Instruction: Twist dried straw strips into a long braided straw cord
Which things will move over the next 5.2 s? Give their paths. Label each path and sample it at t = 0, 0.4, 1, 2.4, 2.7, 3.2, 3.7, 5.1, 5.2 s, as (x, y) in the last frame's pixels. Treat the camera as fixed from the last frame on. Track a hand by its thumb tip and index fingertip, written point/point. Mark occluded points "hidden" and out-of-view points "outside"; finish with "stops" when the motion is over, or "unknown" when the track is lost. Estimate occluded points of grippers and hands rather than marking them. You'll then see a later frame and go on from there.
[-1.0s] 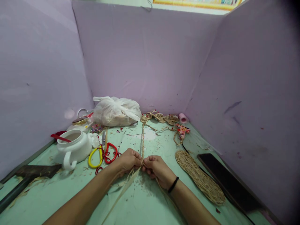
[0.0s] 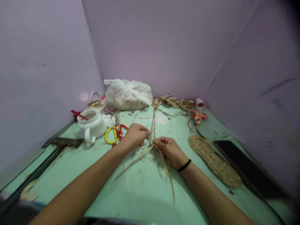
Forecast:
braided straw cord: (154, 133) (153, 134) (155, 136) (154, 134) (159, 135) (161, 137) (159, 136) stops
single dried straw strip: (119, 121) (119, 121) (119, 121) hidden (140, 128) (151, 157) (144, 169) hidden hidden
left hand: (151, 134)/(150, 139) (152, 147)/(152, 149) (154, 146)/(151, 145) unknown
right hand: (153, 143)/(156, 148) (152, 146)/(153, 147) (155, 151)/(154, 157) (154, 145)/(156, 149) (161, 145)/(163, 148) (164, 147)/(167, 149) (160, 145)/(161, 148) (156, 144)/(158, 146) (157, 143)/(158, 145)

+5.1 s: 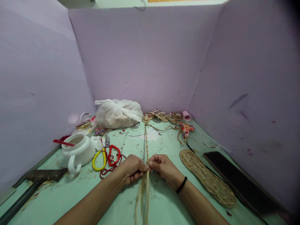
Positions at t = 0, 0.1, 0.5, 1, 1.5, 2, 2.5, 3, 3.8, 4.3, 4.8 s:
left hand: (149, 168)/(145, 170) (150, 167)/(144, 168) (153, 167)/(147, 168) (151, 167)/(145, 169) (145, 169)/(145, 170) (143, 169)/(143, 171) (143, 171)/(143, 173) (142, 172)/(142, 176) (139, 170)/(140, 174) (146, 182)/(146, 184) (142, 171)/(141, 174)
right hand: (146, 164)/(149, 166) (147, 164)/(149, 166) (146, 162)/(150, 165) (146, 165)/(150, 169) (149, 166)/(150, 171) (145, 174)/(144, 180) (144, 166)/(145, 163) (142, 174)/(144, 172) (143, 166)/(145, 171) stops

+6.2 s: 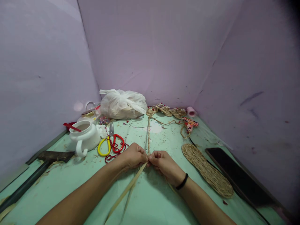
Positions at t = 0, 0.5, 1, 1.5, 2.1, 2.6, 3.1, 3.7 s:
left hand: (146, 161)/(146, 163) (147, 162)/(146, 163) (145, 168)/(145, 168) (147, 165)/(141, 167) (148, 166)/(147, 170) (158, 183)/(152, 186) (149, 160)/(148, 163) (145, 163)/(146, 166)
right hand: (147, 158)/(150, 163) (147, 159)/(151, 160) (147, 159)/(150, 161) (147, 160)/(151, 161) (147, 159)/(150, 159) (147, 158)/(150, 159) (147, 158)/(149, 159) (152, 166)/(151, 171)

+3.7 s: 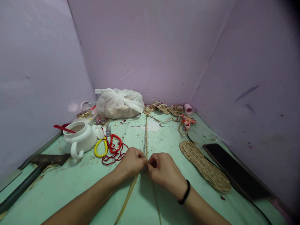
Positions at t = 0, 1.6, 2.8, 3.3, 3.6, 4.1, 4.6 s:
left hand: (143, 163)/(143, 166) (151, 181)/(151, 179) (144, 167)/(142, 169) (148, 164)/(146, 165) (148, 168)/(146, 169) (149, 176)/(149, 180) (147, 164)/(149, 169)
right hand: (149, 165)/(149, 170) (146, 162)/(150, 164) (147, 172)/(147, 179) (152, 153)/(153, 162) (146, 163)/(151, 166) (147, 164)/(151, 167) (144, 164)/(148, 167)

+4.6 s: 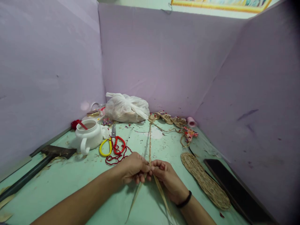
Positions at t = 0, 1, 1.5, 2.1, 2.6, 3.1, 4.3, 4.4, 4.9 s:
left hand: (150, 168)/(151, 173) (146, 172)/(147, 173) (146, 174)/(148, 177) (148, 194)/(150, 190) (153, 173)/(152, 177) (148, 176)/(146, 178) (146, 180)/(145, 187) (147, 185)/(144, 193) (148, 171)/(150, 170)
right hand: (148, 167)/(151, 171) (147, 182)/(147, 188) (147, 169)/(150, 176) (149, 170)/(150, 173) (149, 168)/(150, 171) (152, 175)/(154, 179) (151, 177)/(154, 180) (150, 176)/(153, 179) (148, 174)/(152, 177)

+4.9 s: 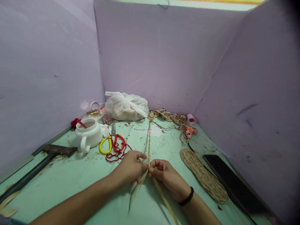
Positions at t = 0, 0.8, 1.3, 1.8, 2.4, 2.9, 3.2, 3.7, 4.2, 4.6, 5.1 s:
left hand: (147, 167)/(150, 166) (149, 173)/(147, 176) (150, 176)/(148, 178) (147, 178)/(145, 186) (147, 165)/(147, 170) (146, 178)/(144, 178) (149, 174)/(147, 176) (153, 168)/(150, 171) (143, 174)/(143, 180) (146, 195)/(151, 183) (147, 174)/(147, 179)
right hand: (147, 170)/(151, 172) (151, 182)/(150, 188) (149, 172)/(151, 173) (151, 175)/(153, 176) (151, 175)/(150, 173) (154, 180)/(153, 182) (151, 188)/(151, 193) (152, 166)/(150, 169) (146, 173)/(151, 177) (145, 174)/(148, 176) (145, 177)/(148, 174)

